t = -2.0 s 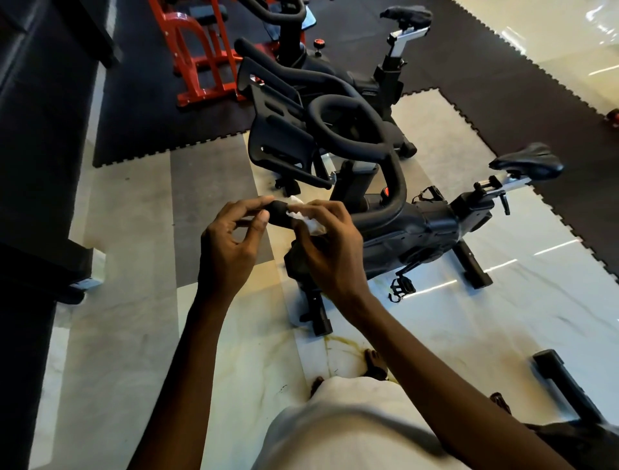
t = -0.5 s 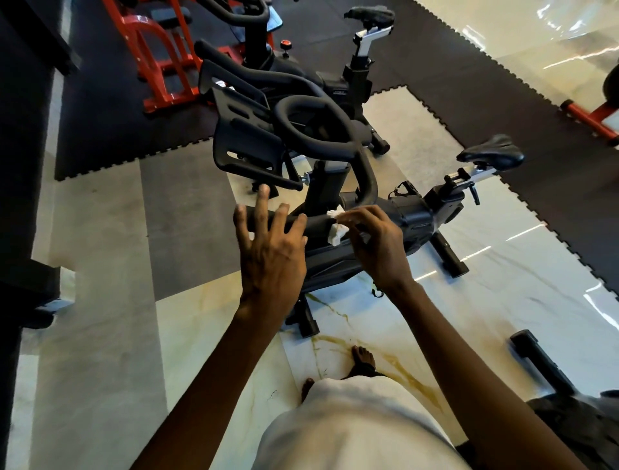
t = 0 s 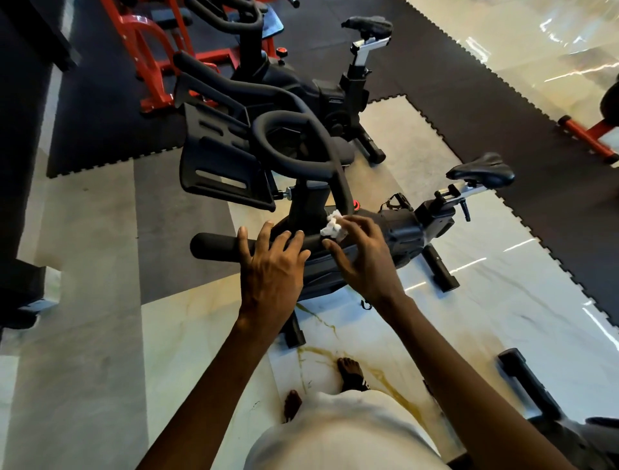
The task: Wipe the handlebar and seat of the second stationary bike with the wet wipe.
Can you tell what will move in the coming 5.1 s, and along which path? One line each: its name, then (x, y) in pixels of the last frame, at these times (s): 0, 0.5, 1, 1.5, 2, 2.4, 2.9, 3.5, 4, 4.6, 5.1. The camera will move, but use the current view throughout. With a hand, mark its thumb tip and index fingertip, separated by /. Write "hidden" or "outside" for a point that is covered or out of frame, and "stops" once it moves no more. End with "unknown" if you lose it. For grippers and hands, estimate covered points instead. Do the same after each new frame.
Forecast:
white wet wipe: (334, 227) (345, 215) (345, 195) (344, 183) (335, 162) (330, 166) (313, 161) (305, 165) (295, 162) (268, 142) (266, 137)
left hand: (298, 253)/(292, 234) (323, 242)/(313, 229) (345, 226)/(330, 221) (349, 219)/(331, 211) (354, 214)/(332, 205) (351, 191)/(330, 190) (347, 186)/(328, 192) (348, 185)/(329, 192) (341, 170)/(317, 180) (326, 160)/(296, 168) (312, 151)/(282, 156)
right hand: (332, 244)/(337, 221) (357, 228)/(352, 207) (358, 206)/(351, 190) (353, 190)/(347, 175) (347, 173)/(341, 160) (343, 168)/(332, 161) (323, 157)/(313, 162) (316, 159)/(305, 166) (304, 157)/(290, 157) (278, 142)/(264, 139) (278, 140)/(263, 137)

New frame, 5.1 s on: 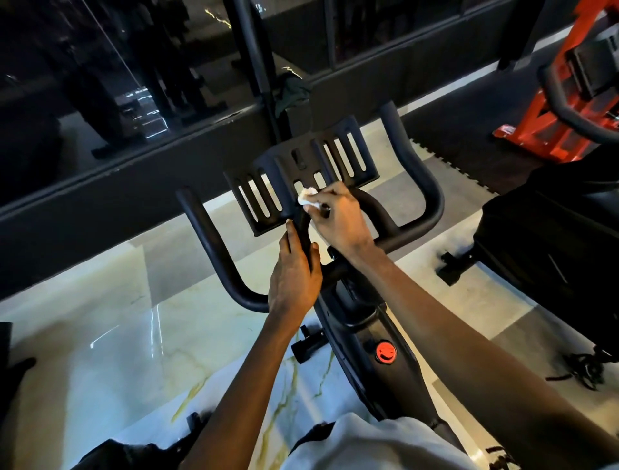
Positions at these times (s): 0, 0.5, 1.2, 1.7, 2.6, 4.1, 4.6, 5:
white wet wipe: (308, 198) (316, 190) (370, 205) (371, 232) (326, 260) (363, 279) (382, 271) (383, 277)
left hand: (315, 244)/(290, 218) (315, 244)/(289, 218) (346, 272)/(318, 236) (339, 278)/(303, 238) (327, 286)/(294, 238) (334, 278)/(336, 250) (334, 277)/(337, 248) (344, 274)/(344, 243)
right hand: (312, 209)/(310, 196) (317, 204)/(316, 191) (373, 216)/(369, 205) (381, 240)/(373, 227) (325, 262)/(323, 264) (369, 298)/(365, 276) (380, 285)/(378, 269) (379, 283)/(383, 269)

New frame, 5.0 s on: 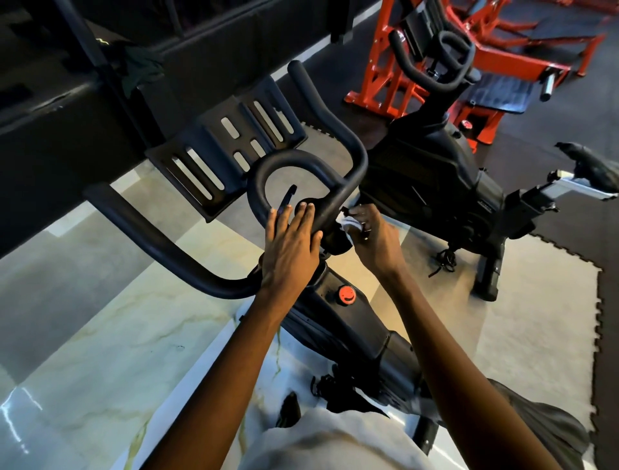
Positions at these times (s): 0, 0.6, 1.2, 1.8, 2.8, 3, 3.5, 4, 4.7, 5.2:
white wet wipe: (349, 222) (354, 179) (352, 177) (362, 155) (362, 149) (354, 137) (342, 128) (333, 116) (311, 85) (311, 89)
left hand: (318, 230)/(307, 202) (336, 212)/(324, 175) (346, 194)/(332, 167) (357, 180)/(343, 168) (359, 174)/(344, 159) (345, 164)/(327, 153) (334, 155)/(315, 149) (320, 150)/(300, 142) (318, 152)/(303, 148) (317, 153)/(305, 152)
right hand: (347, 228)/(347, 215) (355, 187)/(354, 172) (360, 184)/(352, 172) (367, 162)/(367, 150) (367, 150)/(360, 143) (359, 138)/(350, 134) (350, 130)/(343, 124) (336, 113)/(326, 112) (316, 89)/(312, 80) (315, 92)/(312, 83)

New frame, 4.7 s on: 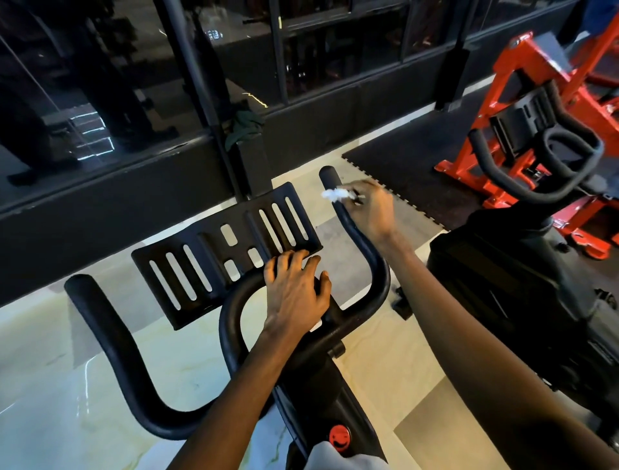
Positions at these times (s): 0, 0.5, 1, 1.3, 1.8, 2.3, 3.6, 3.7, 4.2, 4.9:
white wet wipe: (338, 195) (337, 198) (337, 192) (335, 188) (348, 200) (292, 230) (157, 271) (161, 277) (176, 304) (167, 254)
left hand: (321, 273)/(312, 260) (320, 274)/(313, 265) (323, 274)/(313, 266) (273, 252)/(263, 225) (234, 243)/(218, 204) (187, 261)/(172, 229) (120, 248)/(130, 243) (123, 251)/(133, 245) (125, 257)/(135, 244) (127, 256)/(135, 242)
right hand: (342, 199)/(340, 189) (341, 202)/(341, 192) (344, 199)/(342, 192) (342, 198)/(341, 192) (355, 207)/(353, 202) (297, 238)/(297, 226) (166, 281)/(158, 268) (169, 291)/(161, 278) (173, 303)/(180, 299) (174, 270)/(165, 255)

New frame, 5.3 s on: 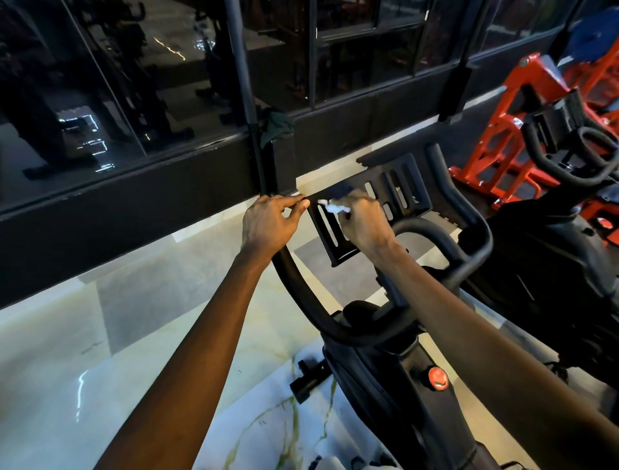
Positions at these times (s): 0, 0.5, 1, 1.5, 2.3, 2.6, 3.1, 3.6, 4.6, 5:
white wet wipe: (335, 207) (337, 220) (347, 206) (366, 203) (364, 188) (372, 221) (364, 188) (366, 176) (381, 206) (406, 168)
left hand: (304, 202)/(300, 195) (305, 199)/(299, 194) (306, 200)/(300, 186) (332, 199)/(330, 181) (333, 199)/(326, 180) (335, 199)/(326, 180) (337, 201)/(325, 181) (335, 200)/(325, 181) (340, 196)/(327, 179) (363, 187)/(354, 168)
right hand: (344, 213)/(337, 199) (345, 233)/(340, 217) (357, 207)/(352, 199) (374, 211)/(366, 205) (375, 200)/(365, 189) (384, 222)/(369, 219) (368, 202)/(361, 190) (370, 189)/(362, 184) (389, 212)/(383, 213) (406, 178)/(404, 168)

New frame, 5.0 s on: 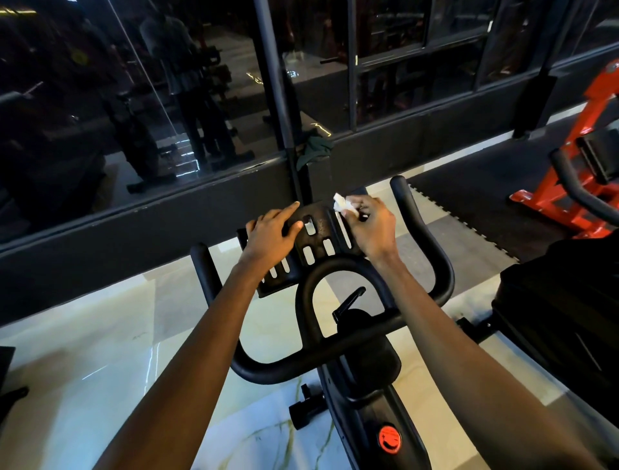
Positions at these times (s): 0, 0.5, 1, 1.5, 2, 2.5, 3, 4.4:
white wet wipe: (343, 204) (346, 236) (345, 234) (339, 223) (348, 248) (340, 204) (356, 227) (326, 270)
left hand: (298, 221)/(295, 202) (319, 208)/(315, 199) (319, 209)/(314, 201) (320, 211)/(315, 199) (323, 209)/(320, 197) (322, 210)/(319, 196) (322, 220)/(319, 195) (313, 245)/(315, 205)
right hand: (341, 215)/(343, 204) (347, 240)/(345, 235) (346, 226)/(343, 223) (343, 230)/(341, 228) (354, 253)/(353, 253) (350, 214)/(342, 215) (357, 227)/(366, 224) (331, 286)/(331, 277)

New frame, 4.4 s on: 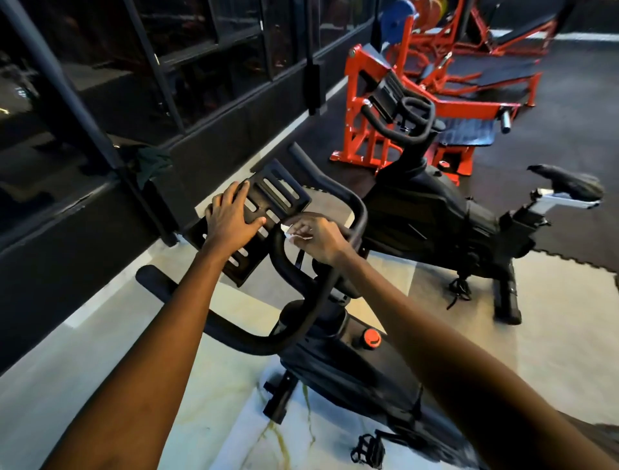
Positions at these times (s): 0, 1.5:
white wet wipe: (288, 231) outside
left hand: (263, 218)/(246, 183) (556, 346)/(564, 338)
right hand: (299, 240)/(294, 234) outside

